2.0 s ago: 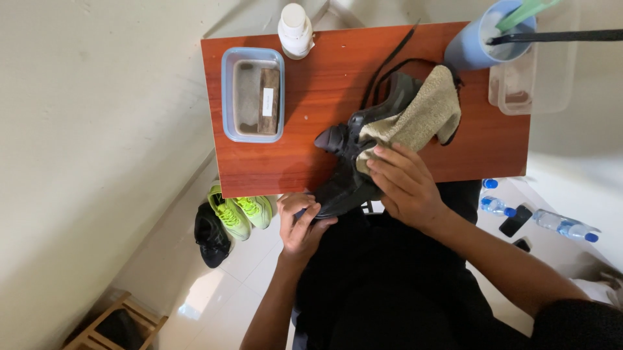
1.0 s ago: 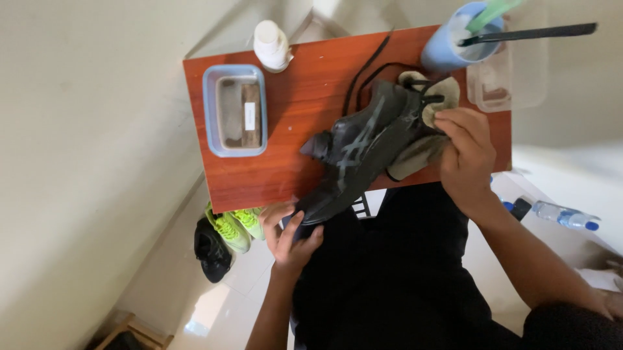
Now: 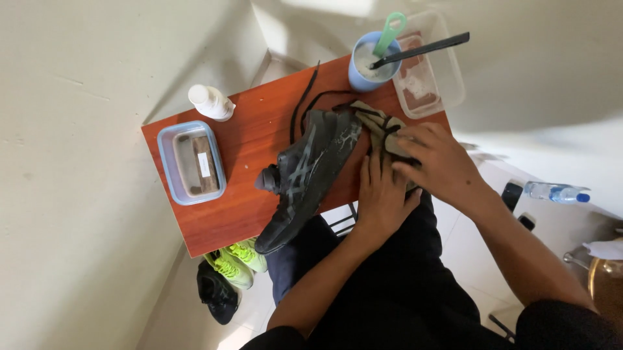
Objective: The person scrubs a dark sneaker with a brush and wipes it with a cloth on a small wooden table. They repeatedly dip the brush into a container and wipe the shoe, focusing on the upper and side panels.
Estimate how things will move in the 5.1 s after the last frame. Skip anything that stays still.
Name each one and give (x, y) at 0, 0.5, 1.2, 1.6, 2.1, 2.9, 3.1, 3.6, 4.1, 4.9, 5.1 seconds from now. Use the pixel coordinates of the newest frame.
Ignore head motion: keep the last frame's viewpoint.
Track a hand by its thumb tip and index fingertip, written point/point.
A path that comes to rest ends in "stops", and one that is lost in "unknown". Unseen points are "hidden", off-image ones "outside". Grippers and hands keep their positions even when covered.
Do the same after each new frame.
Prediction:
olive cloth with black trim: (387, 136) (390, 131) (393, 170) stops
black long-handled brush: (419, 51) (415, 48) (416, 70) (450, 80) (425, 88) (454, 105) (429, 124) (456, 88) (435, 104) (461, 90) (409, 132)
left hand: (419, 186)/(405, 160) (425, 157)/(413, 155) (409, 114)/(395, 98) (423, 122)/(413, 107) (402, 114)/(406, 120) (408, 174)/(401, 158) (317, 194)/(307, 182) (406, 160)/(408, 153) (402, 126)/(411, 114) (310, 189)/(290, 169) (321, 192)/(298, 165)
right hand: (397, 158)/(395, 140) (424, 52)/(413, 47) (439, 86)/(433, 76) (468, 100)/(463, 85) (437, 101)/(439, 88) (455, 124)/(445, 113) (439, 115)/(451, 142) (472, 99)/(467, 96) (450, 101)/(445, 105) (470, 87)/(465, 110) (409, 119)/(433, 142)

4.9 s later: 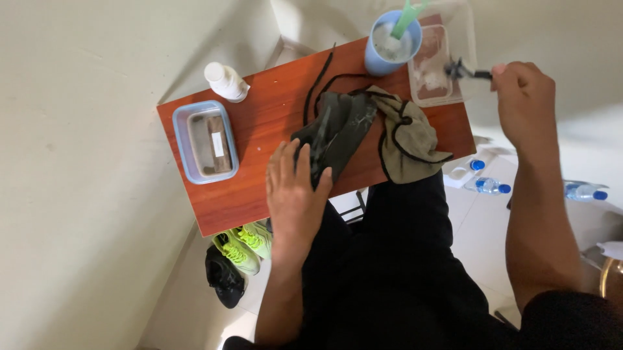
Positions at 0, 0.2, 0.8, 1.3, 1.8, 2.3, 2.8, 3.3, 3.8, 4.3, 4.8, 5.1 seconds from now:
dark gray sneaker: (321, 156) (328, 156) (342, 155) (346, 159) stops
black long-handled brush: (487, 75) (431, 117) (428, 113) (443, 116) (429, 138) (416, 140) (439, 127) (413, 152) (438, 131) (404, 153) (433, 133) (424, 142)
left hand: (328, 170)/(308, 149) (337, 175)/(316, 146) (356, 186)/(339, 154) (359, 186)/(349, 159) (361, 190)/(348, 154) (362, 193)/(351, 158) (363, 198)/(353, 157) (362, 201)/(355, 157) (361, 200)/(353, 166) (360, 203)/(349, 164) (360, 206)/(350, 169) (361, 207)/(351, 170)
right hand: (498, 70)/(491, 95) (432, 102)/(456, 126) (392, 109)/(427, 116) (418, 109)/(443, 120) (396, 129)/(428, 142) (388, 135)/(421, 145) (412, 121)/(435, 134) (395, 140)/(411, 154) (407, 122)/(417, 141) (378, 143)/(390, 156) (404, 121)/(413, 143) (399, 131)/(405, 146)

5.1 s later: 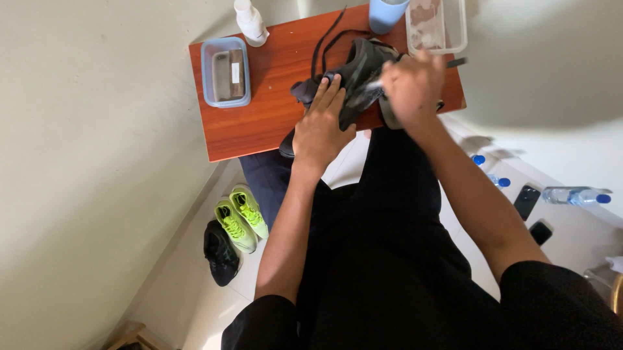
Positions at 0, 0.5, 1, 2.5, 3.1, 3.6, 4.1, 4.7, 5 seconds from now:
black long-handled brush: (412, 76) (423, 85) (416, 88) (404, 73) (406, 74) (408, 70) (418, 72) (412, 86) (413, 78)
left hand: (352, 129)/(345, 93) (354, 131)/(345, 93) (349, 122)/(341, 88) (352, 125)/(342, 90) (354, 121)/(342, 91) (355, 122)/(343, 93) (354, 121)/(342, 92) (351, 117)/(340, 89) (352, 116)/(341, 90)
right hand: (389, 63)/(395, 82) (403, 67)/(407, 86) (399, 68)/(402, 93) (379, 59)/(390, 80) (380, 61)/(391, 81) (385, 57)/(393, 77) (397, 61)/(402, 83) (398, 65)/(402, 92) (396, 65)/(402, 90)

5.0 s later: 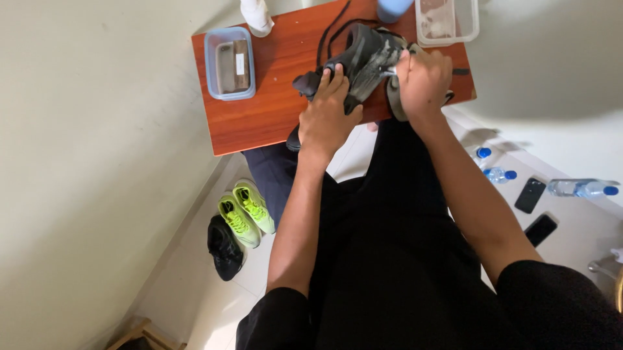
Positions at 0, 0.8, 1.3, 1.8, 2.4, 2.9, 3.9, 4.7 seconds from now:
black long-handled brush: (422, 71) (428, 57) (403, 75) (421, 68) (390, 58) (426, 57) (427, 55) (409, 77)
right hand: (406, 57)/(411, 83) (398, 37)/(410, 64) (376, 58)/(387, 83) (390, 53)/(398, 80) (357, 55)/(375, 70) (402, 39)/(408, 69) (395, 43)/(406, 64) (384, 61)/(397, 87)

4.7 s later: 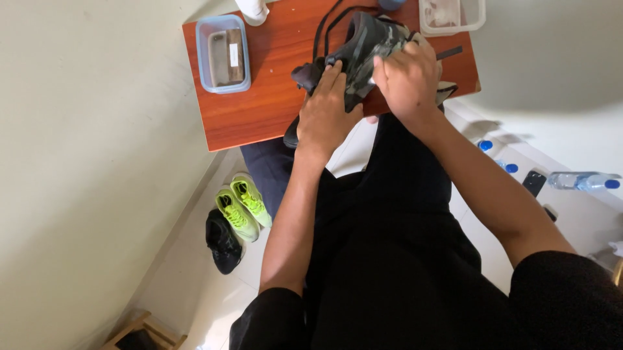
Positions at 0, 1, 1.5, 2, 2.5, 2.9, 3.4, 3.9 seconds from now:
black long-handled brush: (411, 67) (405, 77) (415, 36) (421, 37) (421, 45) (430, 38) (434, 49) (432, 63)
right hand: (385, 51)/(398, 78) (384, 58)/(393, 82) (376, 33)/(396, 52) (383, 32)/(400, 51) (384, 37)/(403, 58) (397, 24)/(408, 50) (409, 28)/(413, 58) (409, 41)/(416, 65)

